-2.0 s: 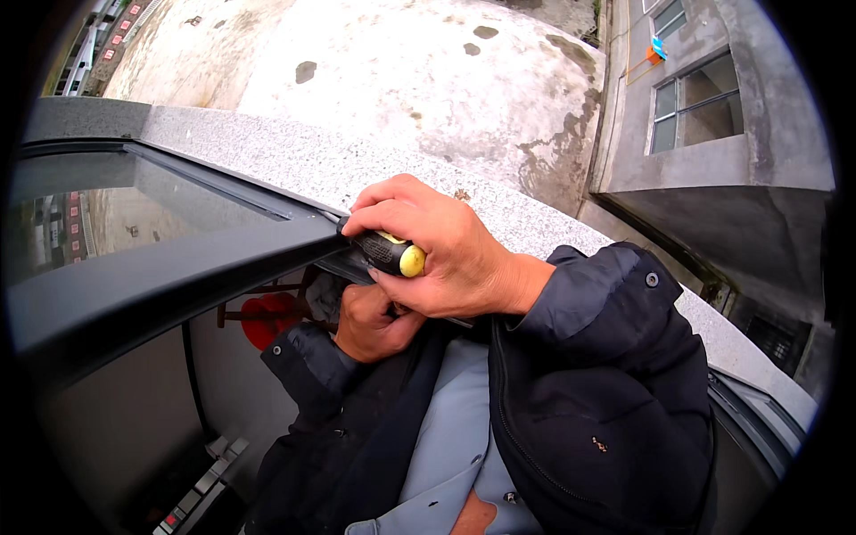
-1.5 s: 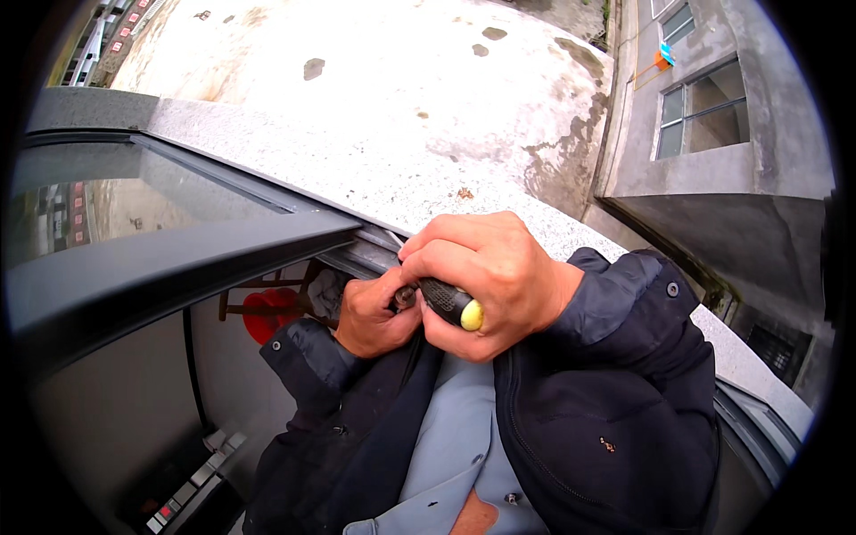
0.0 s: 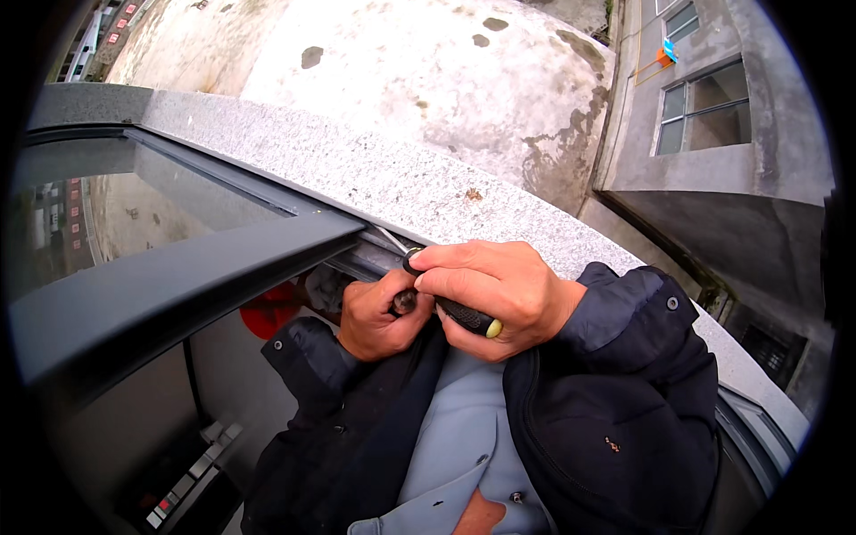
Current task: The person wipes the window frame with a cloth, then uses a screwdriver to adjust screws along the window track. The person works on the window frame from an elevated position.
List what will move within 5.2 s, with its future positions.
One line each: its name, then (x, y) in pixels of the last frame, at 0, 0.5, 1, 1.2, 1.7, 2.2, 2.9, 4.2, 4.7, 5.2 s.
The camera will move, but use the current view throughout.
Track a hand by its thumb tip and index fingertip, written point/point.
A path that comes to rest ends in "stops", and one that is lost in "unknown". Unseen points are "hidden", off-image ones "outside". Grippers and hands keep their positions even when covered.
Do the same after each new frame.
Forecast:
black and yellow screwdriver: (444, 297) (444, 292) (438, 289) (449, 296) (444, 283) (456, 292) (446, 285) (424, 284) (456, 288) (399, 266)
right hand: (451, 304)/(424, 283) (456, 304)/(428, 279) (450, 299)/(419, 272) (460, 310)/(431, 284) (454, 307)/(424, 277) (469, 309)/(441, 283) (459, 302)/(425, 276) (447, 289)/(410, 274) (473, 301)/(438, 278) (418, 276)/(381, 256)

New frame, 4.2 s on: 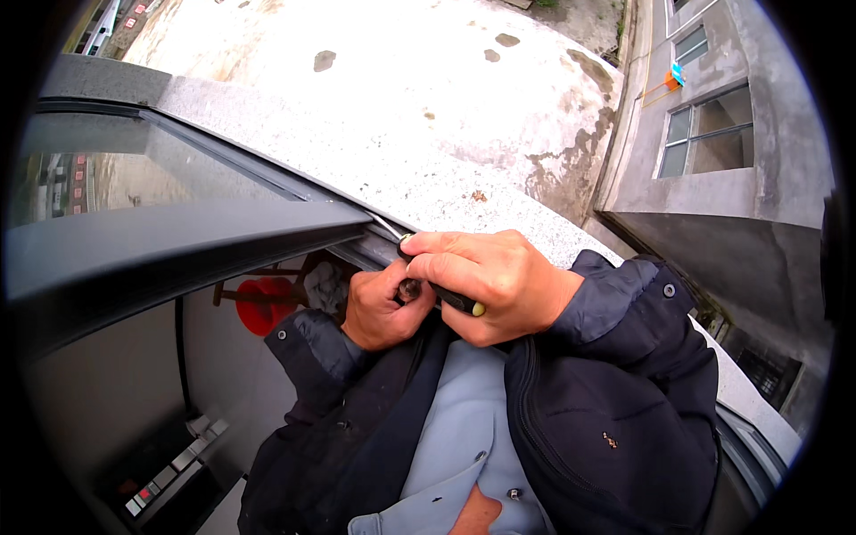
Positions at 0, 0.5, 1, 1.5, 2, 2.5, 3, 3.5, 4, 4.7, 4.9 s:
black and yellow screwdriver: (433, 281) (464, 286) (411, 261) (448, 279) (448, 273) (487, 317) (531, 327) (505, 352) (475, 324) (534, 347) (450, 342)
small dark metal tool: (408, 289) (410, 296) (407, 293) (410, 291) (407, 292) (408, 289) (400, 300) stops
left hand: (429, 283)/(427, 274) (435, 288)/(432, 280) (430, 289)/(428, 279) (435, 284)/(430, 278) (435, 282)/(429, 277) (436, 283)/(432, 278) (428, 294)/(424, 289) (423, 300)/(420, 292) stops
right hand: (455, 288)/(421, 269) (479, 300)/(449, 274) (428, 272)/(395, 249) (465, 294)/(437, 265) (491, 312)/(458, 300) (510, 330)/(470, 319) (553, 348)/(516, 330) (525, 369)/(495, 349) (497, 350)/(461, 327) (544, 371)/(522, 344) (470, 361)/(434, 338)

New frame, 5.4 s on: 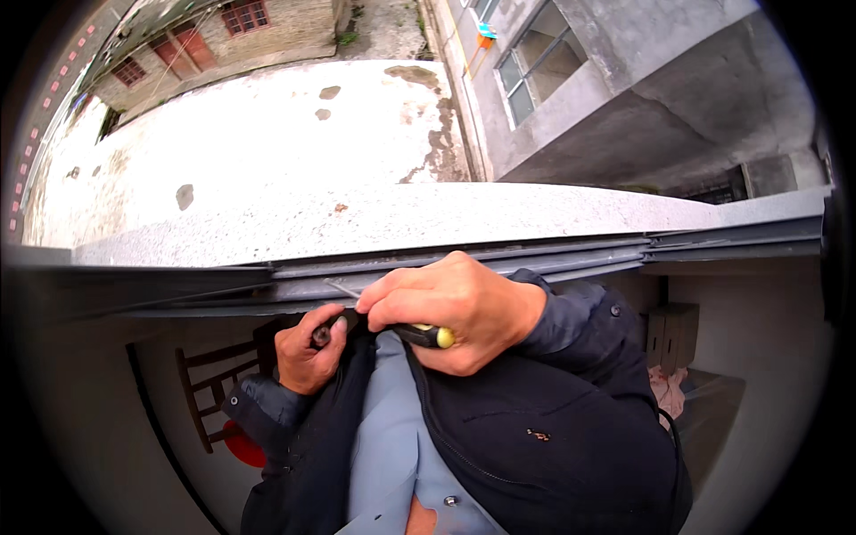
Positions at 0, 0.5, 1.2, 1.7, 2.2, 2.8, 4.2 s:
black and yellow screwdriver: (393, 325) (422, 325) (381, 300) (425, 281) (417, 283) (425, 276) (327, 300)
small dark metal tool: (321, 336) (333, 337) (340, 346) (341, 342) (332, 344) (336, 343) (318, 358)
left hand: (343, 323)/(337, 305) (358, 324)/(357, 314) (362, 336)/(359, 320) (362, 332)/(358, 316) (352, 332)/(348, 318) (354, 332)/(351, 317) (334, 347)/(325, 335)
right hand: (421, 338)/(385, 327) (427, 344)/(415, 324) (402, 315)/(372, 298) (449, 294)/(414, 280) (437, 294)/(407, 279) (427, 282)/(430, 259) (330, 308)/(324, 283)

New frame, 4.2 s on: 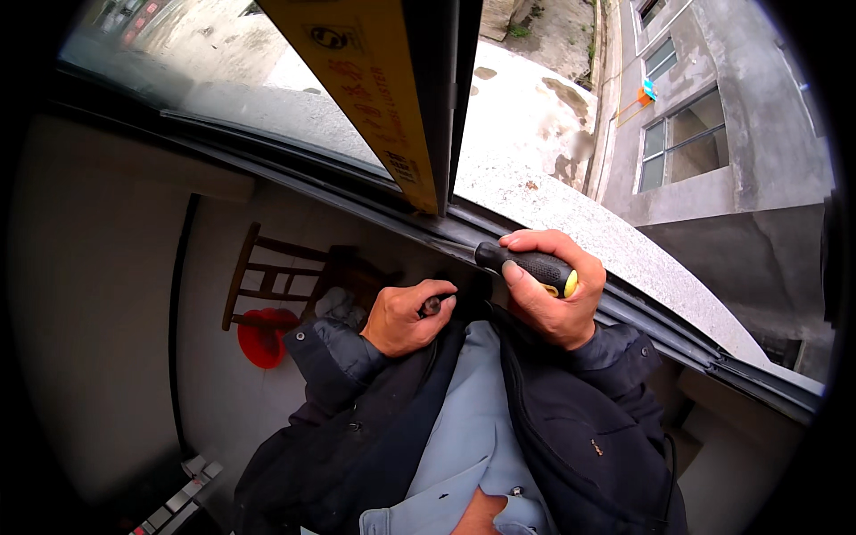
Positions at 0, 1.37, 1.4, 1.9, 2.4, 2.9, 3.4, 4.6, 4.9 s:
black and yellow screwdriver: (508, 261) (654, 331) (658, 331) (716, 404) (701, 369) (697, 344) (682, 330) (664, 316) (659, 314)
small dark metal tool: (431, 306) (444, 263) (447, 262) (461, 260) (492, 280) (480, 261) (521, 284) (578, 309) (577, 311)
left hand: (452, 304)/(452, 289) (470, 251)/(469, 238) (472, 249)/(471, 236) (481, 239)/(483, 228) (507, 256)/(517, 243) (494, 253)/(499, 231) (532, 273)/(540, 253) (588, 303)/(596, 282) (587, 303)/(595, 282)
right hand: (507, 269)/(515, 244) (668, 332)/(658, 321) (674, 335)/(665, 324) (734, 414)/(730, 414) (729, 380)/(724, 371) (724, 345)/(717, 340) (708, 329)/(702, 326) (685, 315)/(679, 314) (681, 313)/(674, 312)

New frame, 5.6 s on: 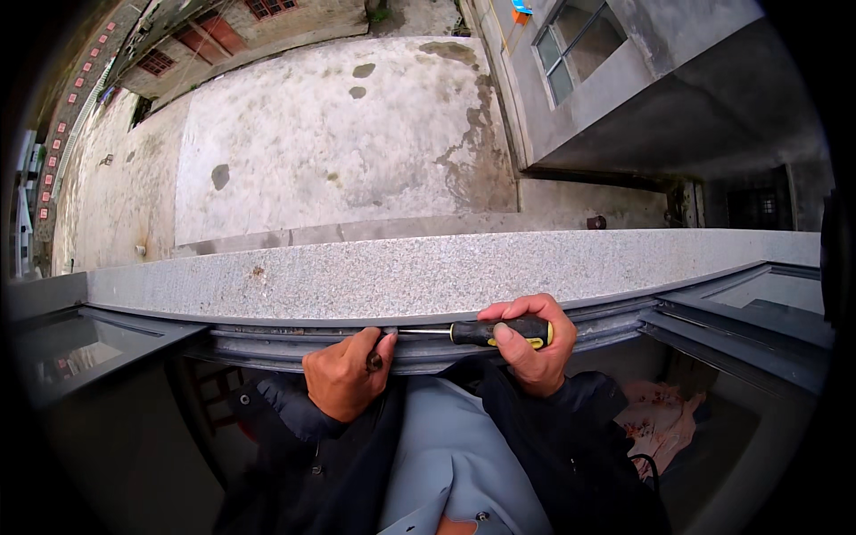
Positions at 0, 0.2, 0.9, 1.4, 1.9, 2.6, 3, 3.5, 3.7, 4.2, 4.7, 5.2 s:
black and yellow screwdriver: (473, 333) (471, 343) (471, 344) (466, 335) (480, 308) (556, 317) (565, 323) (565, 319) (535, 320) (535, 320) (543, 314) (537, 317)
small dark metal tool: (373, 362) (369, 371) (367, 375) (373, 370) (355, 353) (389, 369) (394, 372) (395, 371) (396, 370) (395, 370) (338, 363) (309, 362)
small grey lump of debris: (389, 330) hidden hidden hidden (376, 283) hidden hidden hidden hidden hidden hidden hidden
left hand: (392, 338)/(378, 337) (389, 344)/(376, 348) (388, 347)/(373, 350) (388, 340)/(375, 338) (371, 316)/(361, 297) (405, 354)/(407, 333) (412, 361)/(414, 335) (414, 361)/(417, 335) (416, 362)/(416, 336) (415, 361)/(416, 336) (359, 336)/(356, 332) (320, 329)/(316, 336)
right hand: (495, 331)/(507, 314) (484, 352)/(503, 326) (478, 362)/(498, 329) (484, 343)/(500, 316) (506, 325)/(524, 296) (593, 309)/(595, 296) (601, 314)/(604, 300) (597, 305)/(604, 294) (576, 306)/(581, 297) (571, 300)/(572, 296) (585, 294)/(582, 290) (574, 298)/(576, 293)

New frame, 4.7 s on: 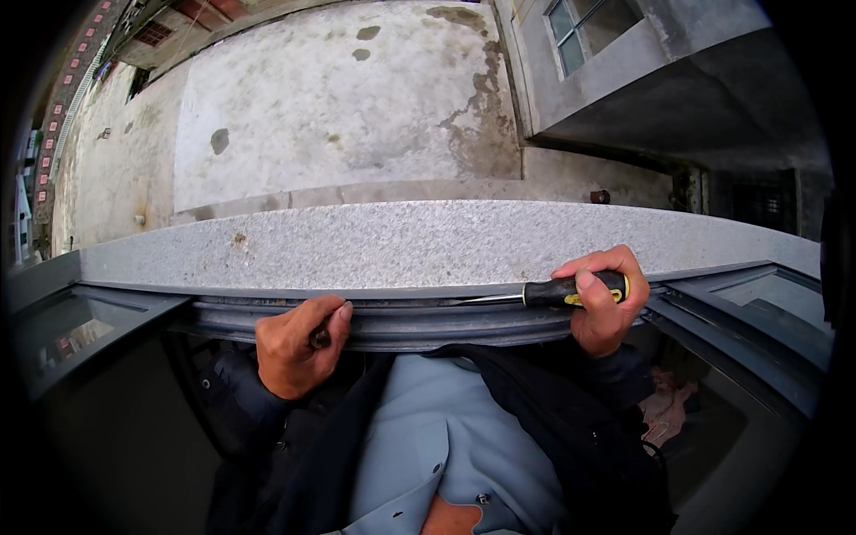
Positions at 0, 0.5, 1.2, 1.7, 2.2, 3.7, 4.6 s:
black and yellow screwdriver: (544, 293) (537, 296) (539, 305) (533, 313) (548, 308) (506, 314) (516, 280)
small dark metal tool: (320, 338) (292, 336) (292, 347) (291, 345) (294, 343) (296, 336) (296, 334)
left hand: (343, 310)/(339, 305) (303, 300)/(299, 308) (301, 308)/(299, 318) (302, 308)/(300, 317) (302, 308)/(299, 315) (304, 299)/(305, 311) (306, 298)/(304, 309)
right hand: (592, 275)/(588, 270) (580, 278)/(582, 273) (578, 297)/(589, 282) (559, 322)/(584, 292) (589, 305)/(604, 286) (582, 342)/(550, 318) (458, 299)/(484, 297)

